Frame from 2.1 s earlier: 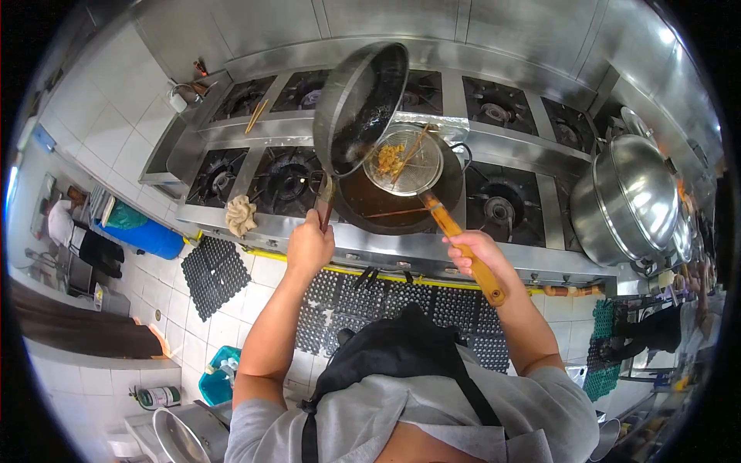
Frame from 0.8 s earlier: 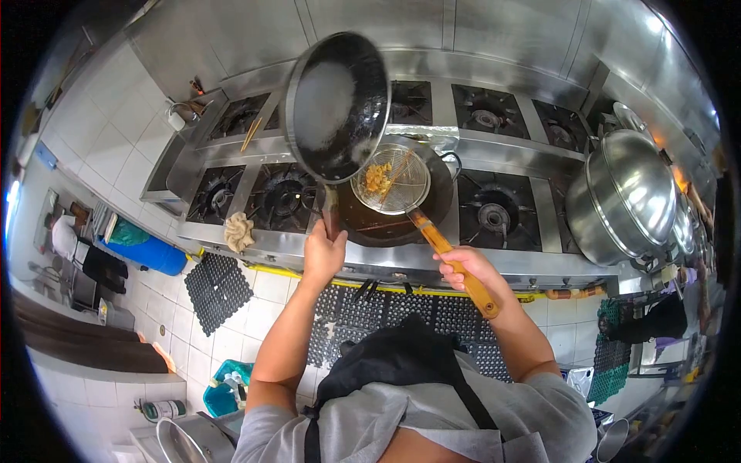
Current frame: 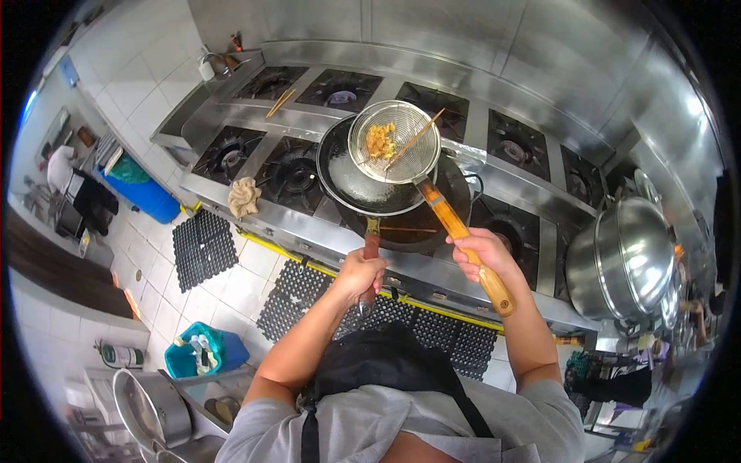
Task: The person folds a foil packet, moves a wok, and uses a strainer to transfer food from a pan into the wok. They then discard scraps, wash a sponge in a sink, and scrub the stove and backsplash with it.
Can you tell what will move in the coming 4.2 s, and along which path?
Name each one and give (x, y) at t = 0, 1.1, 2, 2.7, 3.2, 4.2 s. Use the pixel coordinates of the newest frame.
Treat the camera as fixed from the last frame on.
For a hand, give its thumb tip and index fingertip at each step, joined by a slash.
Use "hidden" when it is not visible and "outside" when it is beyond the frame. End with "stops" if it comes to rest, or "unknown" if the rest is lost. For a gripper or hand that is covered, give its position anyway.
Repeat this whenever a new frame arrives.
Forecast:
black frying pan: (366, 174) (162, 301) (229, 352) (203, 346) (179, 363) (166, 370)
wire strainer with wooden handle: (395, 141) (147, 267) (189, 352) (171, 346) (151, 324) (192, 343)
fried food scraps: (380, 140) (115, 289) hidden hidden hidden hidden
left hand: (387, 261)/(380, 263) (176, 333)/(176, 336) (199, 323)/(198, 326) (190, 324)/(191, 326) (187, 345)/(191, 353) (176, 355)/(180, 362)
right hand: (460, 241)/(451, 240) (155, 281)/(156, 281) (172, 316)/(168, 318) (153, 297)/(155, 298) (149, 290)/(152, 290) (181, 306)/(172, 316)

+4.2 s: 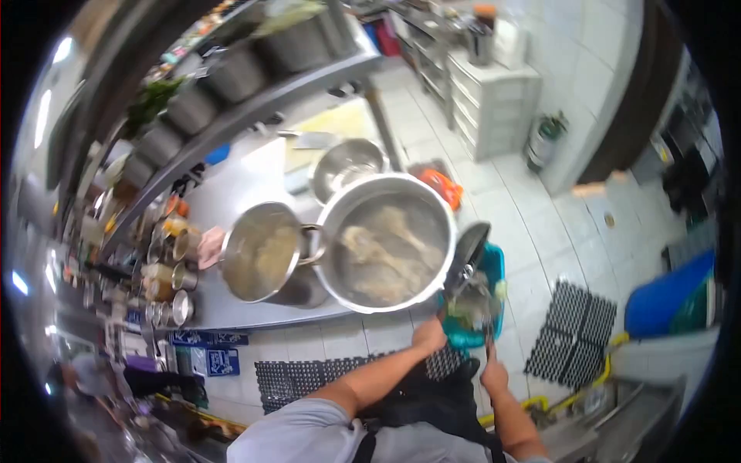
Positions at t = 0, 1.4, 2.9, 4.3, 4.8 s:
black frying pan: (467, 257) outside outside stops
wire strainer with wooden handle: (477, 303) outside outside stops
left hand: (439, 331)/(434, 322) outside (296, 449)/(300, 445) (524, 362)/(520, 361) (606, 363)/(606, 359)
right hand: (487, 369)/(494, 344) outside (230, 442)/(235, 436) outside outside

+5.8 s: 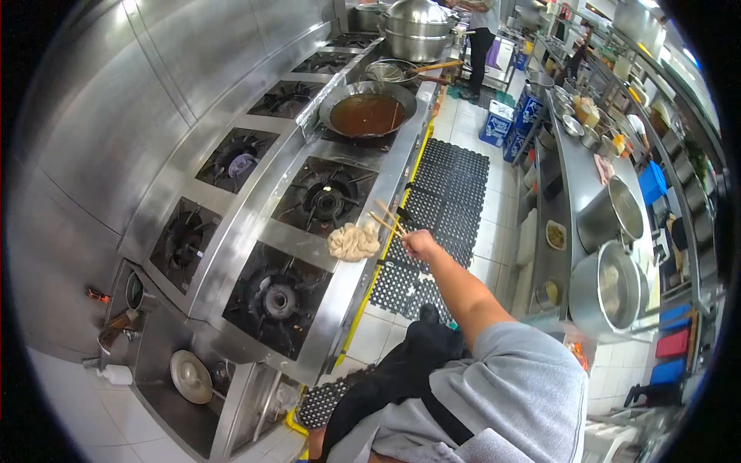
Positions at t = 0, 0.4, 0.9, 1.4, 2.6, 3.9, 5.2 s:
pair of wooden chopsticks: (389, 220) (443, 122) (430, 66) (412, 67) hidden hidden hidden
beige cloth: (354, 241) (354, 241) (354, 241) (354, 241) (349, 244) (326, 305) (390, 142)
left hand: (329, 415)/(332, 420) (378, 366)/(382, 371) (392, 312)/(398, 317) (439, 260)/(439, 267) (463, 347)/(464, 349) (329, 303)/(332, 297) (410, 455)/(417, 455)
right hand: (402, 235)/(402, 239) (461, 136)/(458, 140) (447, 70)/(444, 72) (417, 70)/(419, 71) (371, 239)/(356, 237) (352, 289)/(350, 279) (405, 153)/(423, 148)

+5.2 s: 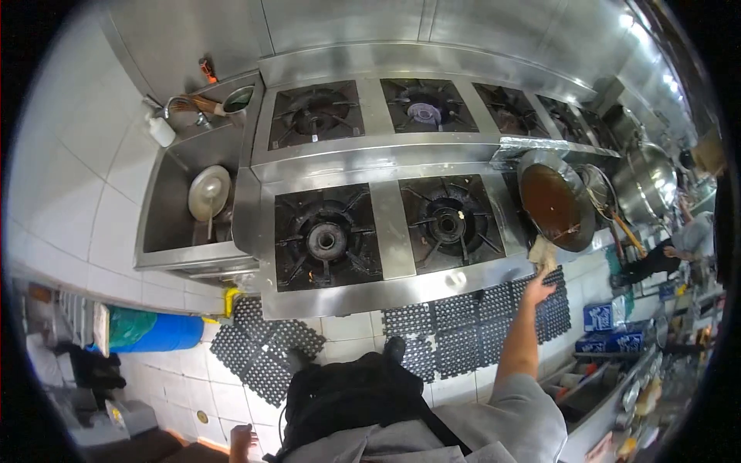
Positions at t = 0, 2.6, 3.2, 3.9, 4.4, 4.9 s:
steel wool scrubber with yellow sponge: hidden (198, 111) (161, 208) (147, 235) (148, 239) (177, 206)
left hand: (251, 424)/(253, 429) (93, 185)/(78, 180) (144, 202)/(143, 204) (133, 229)/(134, 229) (135, 232)/(135, 233) (157, 196)/(157, 198)
right hand: (539, 271)/(552, 282) (183, 107)/(190, 105) (236, 104)/(240, 99) (238, 92)/(240, 85) (240, 106)/(242, 105) (245, 110)/(249, 104)

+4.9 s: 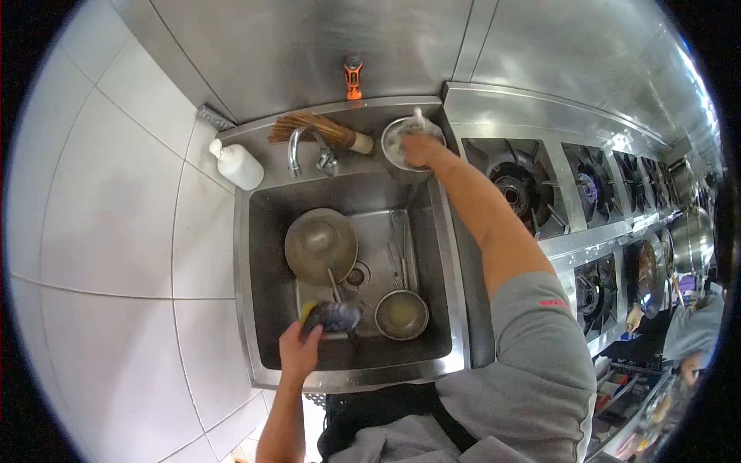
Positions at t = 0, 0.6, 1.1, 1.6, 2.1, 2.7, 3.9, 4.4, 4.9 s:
steel wool scrubber with yellow sponge: (330, 316) (388, 150) (402, 153) stops
silver sponge with green scouring pad: (404, 141) (430, 103) (427, 99) (391, 154) (307, 221) hidden (222, 92) hidden outside
left hand: (316, 328)/(311, 326) (391, 167)/(361, 162) (397, 148)/(378, 129) (378, 142)/(378, 138) (335, 244)/(312, 225) (263, 308)/(252, 286) (255, 297)/(247, 278) (265, 303)/(257, 286) (269, 302)/(260, 286)
right hand: (412, 155)/(408, 142) (431, 100)/(433, 82) (425, 86)/(425, 77) (407, 133)/(403, 126) (351, 220)/(326, 234) unknown

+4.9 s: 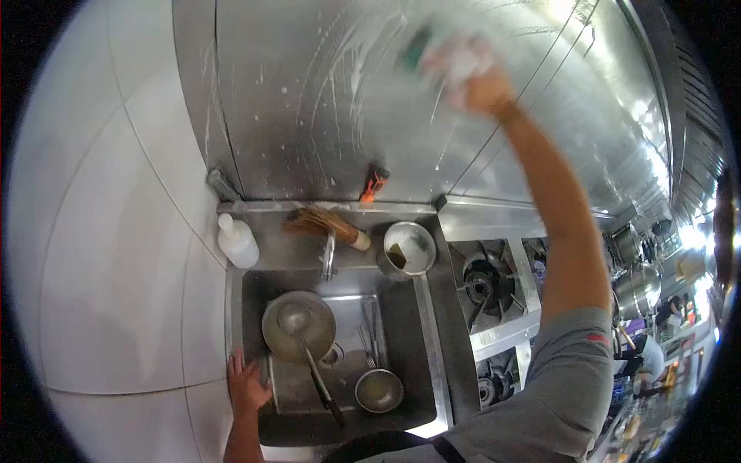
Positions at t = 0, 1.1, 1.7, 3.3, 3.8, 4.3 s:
silver sponge with green scouring pad: (448, 58) (330, 154) outside (506, 140) (546, 169) (521, 192)
left hand: (269, 384)/(258, 368) (268, 384)/(256, 368) (268, 383)/(257, 369) (276, 377)/(265, 363) stops
right hand: (446, 87)/(432, 66) (350, 157)/(323, 144) outside (490, 140)/(507, 130) (522, 157)/(535, 148) (491, 195)/(498, 191)

